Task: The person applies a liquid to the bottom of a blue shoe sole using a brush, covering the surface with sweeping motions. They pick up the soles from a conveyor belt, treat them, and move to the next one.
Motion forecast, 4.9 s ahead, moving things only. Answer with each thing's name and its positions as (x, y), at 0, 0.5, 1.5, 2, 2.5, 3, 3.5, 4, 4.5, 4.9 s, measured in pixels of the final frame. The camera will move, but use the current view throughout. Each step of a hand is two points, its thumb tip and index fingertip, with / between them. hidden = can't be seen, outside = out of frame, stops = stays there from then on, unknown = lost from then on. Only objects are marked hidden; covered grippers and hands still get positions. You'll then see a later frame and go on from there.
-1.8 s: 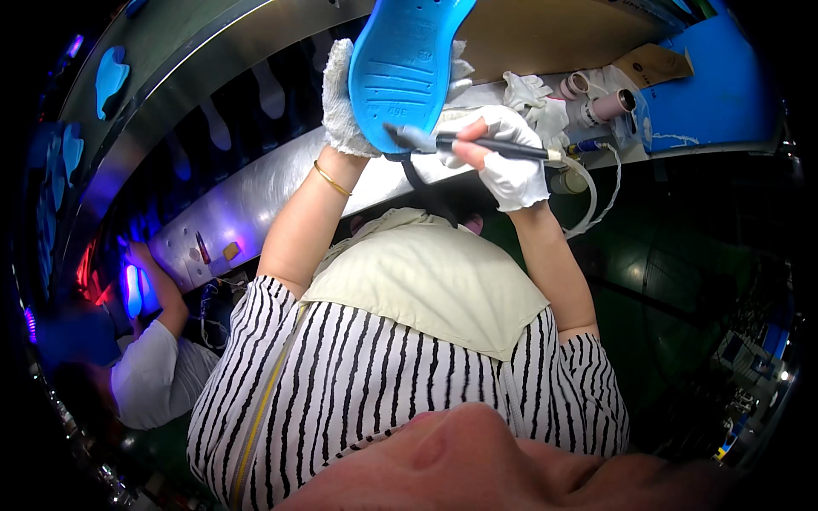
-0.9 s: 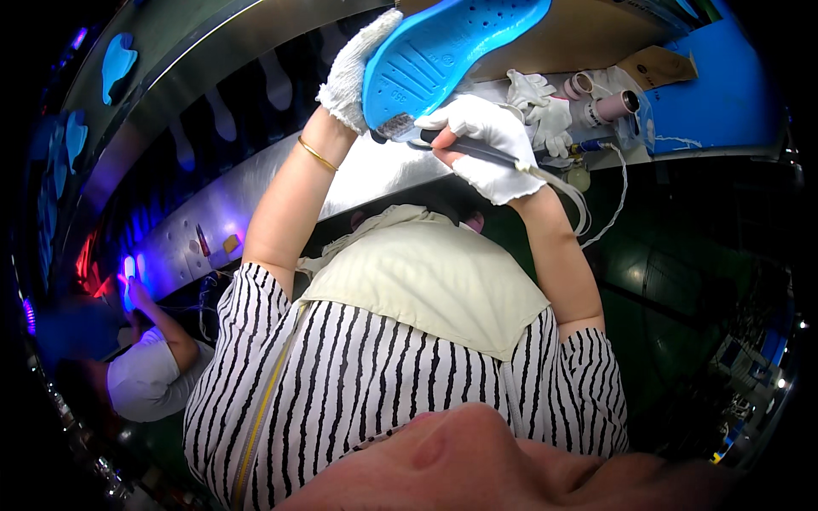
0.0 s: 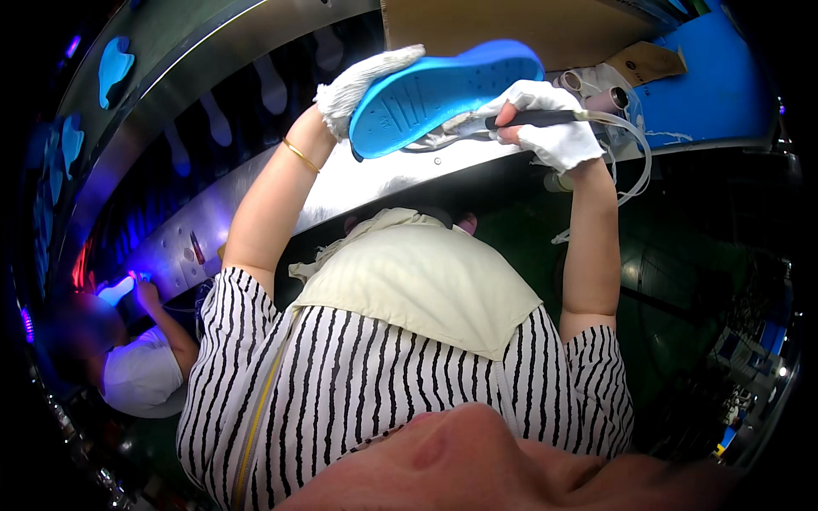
black-handled brush with hose: (518, 120) (459, 151) (493, 89) (500, 97) (472, 98) (440, 77) (467, 104) (401, 103) (394, 143) (428, 169)
blue shoe sole: (445, 92) (422, 74) (420, 81) outside outside outside outside outside hidden hidden
blue shoe sole: (114, 72) (114, 72) (114, 72) (114, 72) (113, 53) (200, 85) (344, 156) (384, 137) (355, 136) (376, 150)
left hand: (408, 51)/(425, 73) (373, 64)/(432, 68) (374, 85)/(417, 77) outside (144, 50)/(141, 32) unknown
right hand: (497, 135)/(501, 125) (431, 156)/(440, 144) (474, 103)/(477, 90) (473, 104)/(486, 91) (462, 106)/(472, 91) (414, 85)/(428, 64) (437, 104)/(449, 91) (376, 98)/(388, 81) (373, 146)/(376, 132) (415, 176)/(418, 162)

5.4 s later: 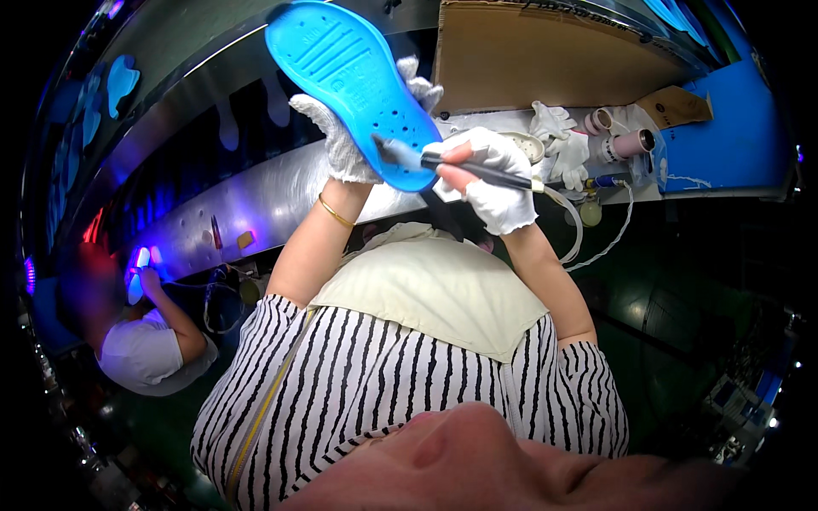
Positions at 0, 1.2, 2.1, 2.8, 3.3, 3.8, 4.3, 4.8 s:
black-handled brush with hose: (458, 166) (462, 164) (510, 131) (465, 160) (491, 143) (452, 184) (465, 168) (457, 166)
blue shoe sole: (358, 95) (421, 102) (413, 139) (421, 124) (420, 100) (402, 75) (396, 77) (433, 86)
left hand: (282, 111)/(396, 57) (430, 60)/(433, 74) (380, 102)/(432, 108) (371, 84)/(435, 79) (338, 95)/(435, 75) (328, 80)/(414, 50) (319, 63)/(411, 40) (375, 41)/(441, 56)
right hand: (436, 183)/(441, 168) (449, 177)/(448, 169) (485, 126)/(498, 117) (446, 165)/(451, 136) (466, 146)/(476, 135) (437, 183)/(443, 172) (448, 177)/(455, 165) (444, 179)/(445, 165)

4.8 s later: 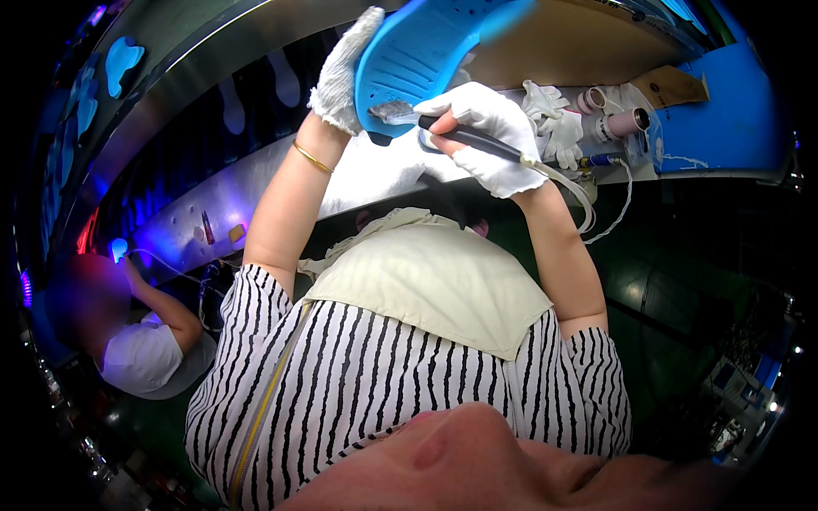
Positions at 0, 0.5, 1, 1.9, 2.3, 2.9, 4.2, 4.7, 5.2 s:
black-handled brush with hose: (454, 132) (461, 127) (465, 146) (486, 105) (515, 113) (514, 86) (460, 82) (430, 141) (473, 145)
blue shoe sole: (428, 54) (460, 94) (433, 62) (429, 80) (398, 34) outside stops
blue shoe sole: (123, 64) (123, 64) (123, 64) (123, 64) (123, 64) (123, 64) (409, 139) (392, 134) (391, 146)
left hand: (370, 12)/(435, 29) (431, 50)/(445, 69) (385, 37)/(456, 53) (384, 66)/(438, 71) (346, 27)/(401, 12) (240, 0)/outside (329, 83)/(399, 63) (317, 83)/(403, 63) (336, 122)/(402, 109)
right hand: (441, 145)/(442, 130) (445, 147)/(443, 136) (445, 152)/(448, 141) (472, 106)/(481, 92) (498, 102)/(499, 92) (491, 97)/(499, 77) (430, 80)/(444, 70) (406, 135)/(414, 121) (451, 151)/(458, 143)

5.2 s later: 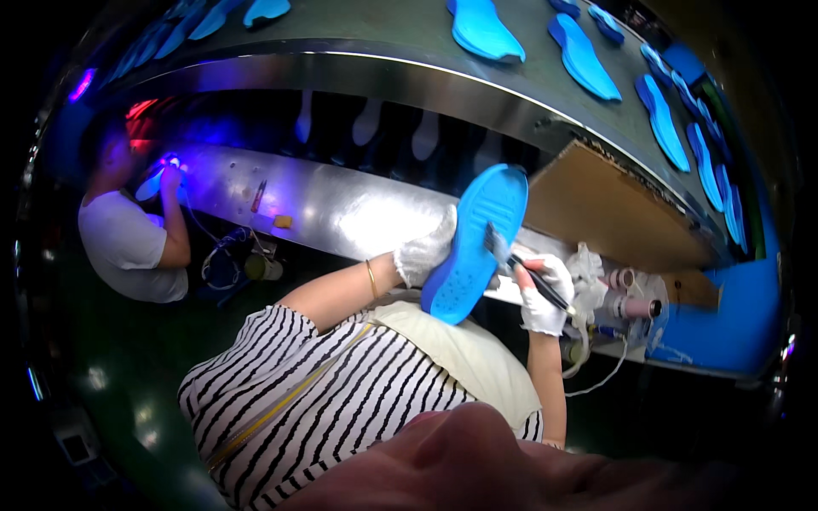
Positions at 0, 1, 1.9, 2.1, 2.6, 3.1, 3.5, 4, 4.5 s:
black-handled brush with hose: (530, 275) (513, 255) (528, 247) (532, 260) (567, 245) (517, 269) (530, 268) (538, 268) (525, 276)
blue shoe sole: (476, 243) (503, 163) (504, 196) (497, 179) (488, 238) (498, 229) (495, 206) (516, 179) (515, 174)
left hand: (449, 200)/(492, 216) (430, 142)/(533, 147) (540, 165)/(533, 167) (516, 141)/(517, 158) (484, 195)/(511, 213) (481, 175)/(522, 197) (467, 155)/(523, 179) (467, 153)/(536, 169) (466, 139)/(539, 159)
right hand: (513, 270)/(521, 267) (490, 266)/(498, 257) (513, 256)/(515, 250) (520, 267)/(526, 263) (548, 232)/(561, 231) (508, 258)/(520, 246) (512, 261)/(527, 248) (513, 268)/(526, 263) (510, 273)/(520, 267)

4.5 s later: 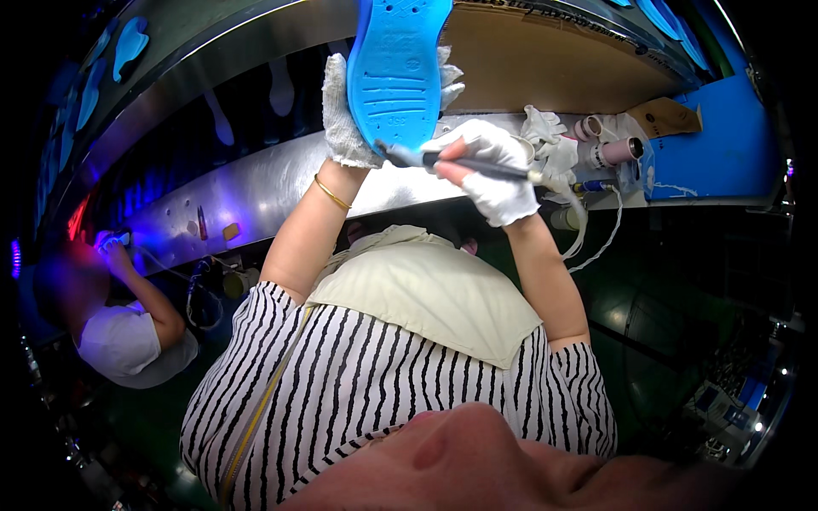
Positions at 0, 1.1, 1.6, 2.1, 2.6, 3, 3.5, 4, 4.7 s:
black-handled brush with hose: (460, 164) (466, 142) (479, 138) (456, 172) (478, 135) (505, 117) (524, 119) (484, 111) (488, 107)
blue shoe sole: (396, 64) (459, 98) (458, 90) (435, 87) (435, 99) (436, 110) (313, 13) outside outside
blue shoe sole: (130, 46) (130, 46) (130, 46) (130, 46) (130, 46) (130, 46) (130, 46) (130, 46) (150, 123)
left hand: (323, 57)/(418, 37) (436, 61)/(450, 78) (418, 52)/(449, 75) (389, 73)/(452, 79) (390, 85)/(439, 89) (392, 86)/(444, 98) outside (201, 9)/outside unknown
right hand: (442, 168)/(450, 157) (446, 157)/(444, 146) (455, 152)/(459, 141) (434, 168)/(440, 157) (463, 126)/(473, 119) (488, 113)/(495, 102) (501, 126)/(512, 115) (464, 121)/(474, 106) (464, 111)/(474, 95)

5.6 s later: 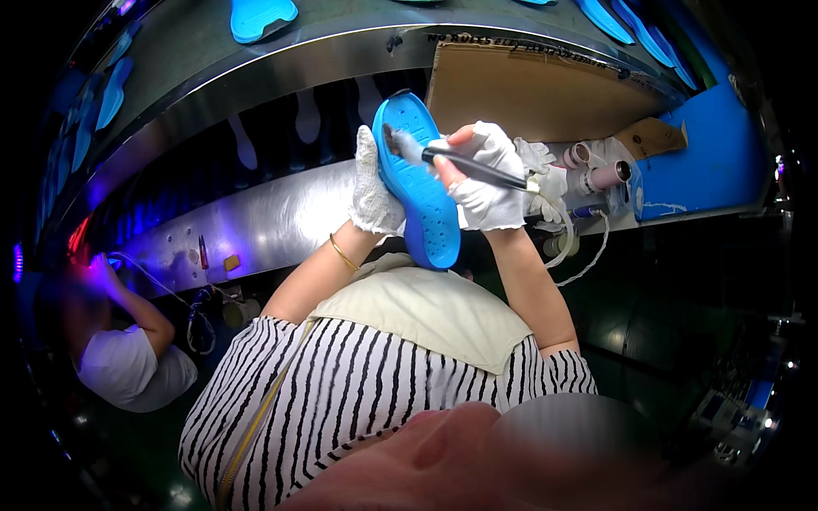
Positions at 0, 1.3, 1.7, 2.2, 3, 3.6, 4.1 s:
black-handled brush with hose: (463, 162) (448, 197) (444, 195) (443, 202) (475, 183) (472, 163) (456, 198)
blue shoe sole: (417, 181) (348, 125) (361, 118) (409, 134) (394, 124) (425, 187) (415, 168)
left hand: (358, 127)/(419, 125) (269, 139)/(385, 83) (266, 125)/(401, 66) (407, 96)/(423, 103) (372, 74)/(405, 86) (393, 139)/(433, 145) (364, 121)/(426, 117)
right hand: (435, 160)/(448, 142) (424, 212)/(431, 200) (427, 207)/(432, 193) (424, 216)/(421, 207) (460, 192)/(462, 184) (446, 161)/(462, 149) (437, 198)/(441, 181)

